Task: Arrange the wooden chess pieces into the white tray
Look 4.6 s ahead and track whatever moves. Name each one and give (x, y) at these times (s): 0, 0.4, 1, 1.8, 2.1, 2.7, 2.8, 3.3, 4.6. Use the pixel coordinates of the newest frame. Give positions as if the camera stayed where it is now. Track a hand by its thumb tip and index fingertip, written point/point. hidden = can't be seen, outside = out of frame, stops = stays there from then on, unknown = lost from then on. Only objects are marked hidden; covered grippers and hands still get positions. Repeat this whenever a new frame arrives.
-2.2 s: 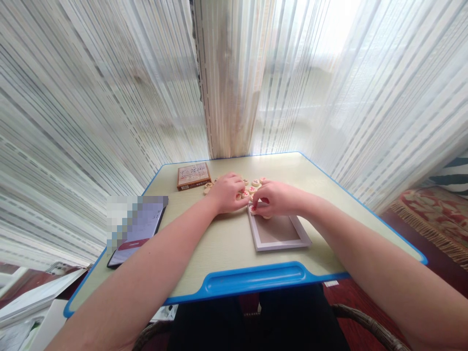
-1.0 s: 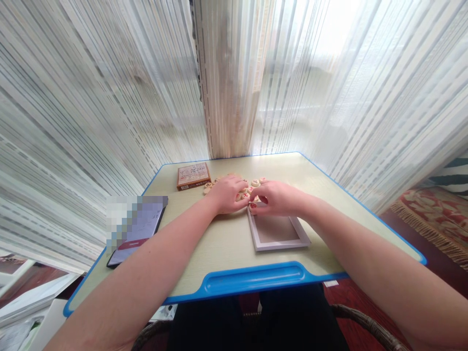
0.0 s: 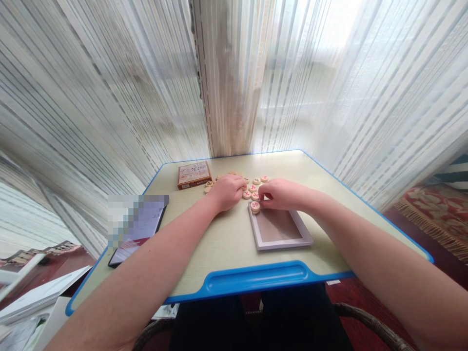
white square tray: (280, 226) (272, 224) stops
round wooden chess piece: hidden hidden hidden hidden hidden hidden (241, 179) (254, 177) (256, 211)
left hand: (240, 187)/(245, 191) (240, 185)/(243, 189) (243, 186)/(242, 185) (235, 185)/(243, 182) (236, 186)/(246, 183) (241, 182)/(243, 180) (241, 180)/(243, 178) (250, 180)/(255, 171) (239, 195)/(236, 202)
right hand: (261, 204)/(264, 202) (256, 201)/(259, 201) (257, 200)/(255, 203) (258, 191)/(256, 194) (262, 178)/(256, 180) (275, 171)/(263, 172) (276, 170)/(264, 171) (258, 178)/(259, 182) (267, 211)/(265, 212)

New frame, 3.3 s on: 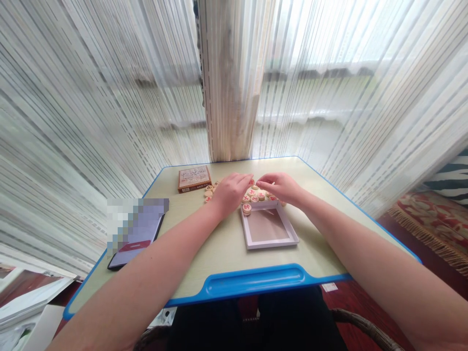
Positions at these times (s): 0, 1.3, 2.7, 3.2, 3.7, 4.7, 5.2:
round wooden chess piece: (253, 182) (254, 215) (249, 219) stops
left hand: (249, 185)/(254, 177) (239, 199)/(235, 206) stops
right hand: (257, 183)/(257, 187) (265, 215)/(263, 217) (251, 221)/(258, 217) (249, 220)/(255, 217) stops

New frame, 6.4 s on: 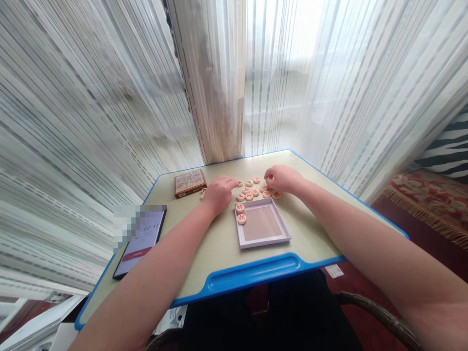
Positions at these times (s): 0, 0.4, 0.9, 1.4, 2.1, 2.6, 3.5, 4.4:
left hand: (228, 190)/(238, 187) (231, 192)/(240, 194) (233, 193)/(244, 195) (235, 194)/(243, 194) (234, 193)/(248, 193) (232, 192)/(246, 190) (233, 192)/(244, 197) (241, 195)/(243, 202)
right hand: (269, 180)/(265, 181) (267, 186)/(263, 186) (264, 190)/(257, 185) (263, 192)/(257, 187) (257, 192)/(256, 192) (258, 195)/(260, 194) (259, 191)/(256, 190) (263, 190)/(261, 187)

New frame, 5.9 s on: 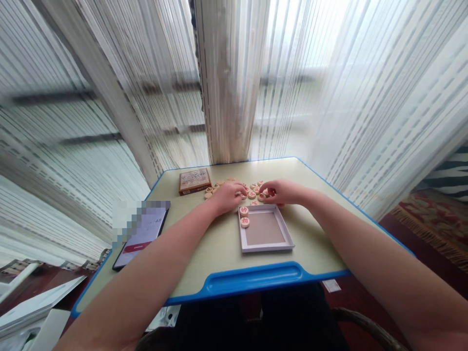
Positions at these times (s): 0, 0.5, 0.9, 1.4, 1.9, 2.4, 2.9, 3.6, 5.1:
round wooden chess piece: hidden (270, 186) (272, 171) (279, 169) (276, 171) (271, 174) (267, 176) (245, 214) (242, 223)
left hand: (240, 196)/(247, 198) (219, 183)/(226, 184) (217, 189)/(223, 191) (228, 199)/(232, 202) (230, 199)/(235, 201) (230, 196)/(232, 193) (219, 189)/(223, 188) (231, 199)/(232, 204) (230, 202)/(230, 207)
right hand: (264, 201)/(261, 197) (263, 192)/(261, 188) (268, 175)/(267, 172) (275, 167)/(273, 170) (270, 169)/(270, 172) (267, 171)/(268, 174) (264, 174)/(265, 177) (252, 218)/(247, 212) (248, 224)/(247, 217)

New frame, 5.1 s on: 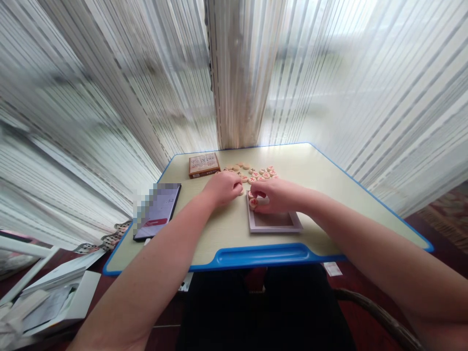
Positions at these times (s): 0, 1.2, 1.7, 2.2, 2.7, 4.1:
white square tray: (273, 212) (273, 212) (267, 206) stops
round wooden chess piece: hidden hidden hidden (239, 179) (246, 182) (251, 204)
left hand: (238, 185)/(239, 191) (230, 180)/(234, 179) (234, 186)/(234, 186) (244, 181)/(236, 179) (251, 183)/(242, 182) (242, 184)/(240, 189)
right hand: (256, 207)/(255, 200) (268, 193)/(266, 190) (265, 188)/(264, 189) (263, 184)/(261, 184) (252, 181)/(258, 188) (259, 206)/(262, 205)

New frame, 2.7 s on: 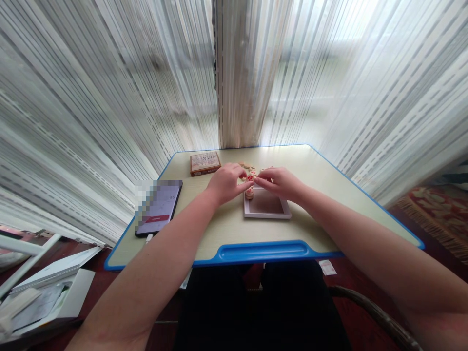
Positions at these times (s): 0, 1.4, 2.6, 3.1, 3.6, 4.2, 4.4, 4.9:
round wooden chess piece: (251, 179) (255, 201) (251, 201) stops
left hand: (254, 182)/(244, 181) (244, 183)/(242, 187) (244, 182)/(240, 187) (241, 180)/(239, 185) (224, 176)/(236, 168) (229, 180)/(239, 179) (229, 181)/(238, 180) (221, 178)/(233, 173)
right hand: (255, 179)/(260, 187) (261, 204)/(264, 203) (256, 204)/(259, 203) (261, 200)/(264, 201) (262, 184)/(256, 183) (262, 184)/(255, 186) (260, 181)/(255, 181) (260, 173)/(257, 171)

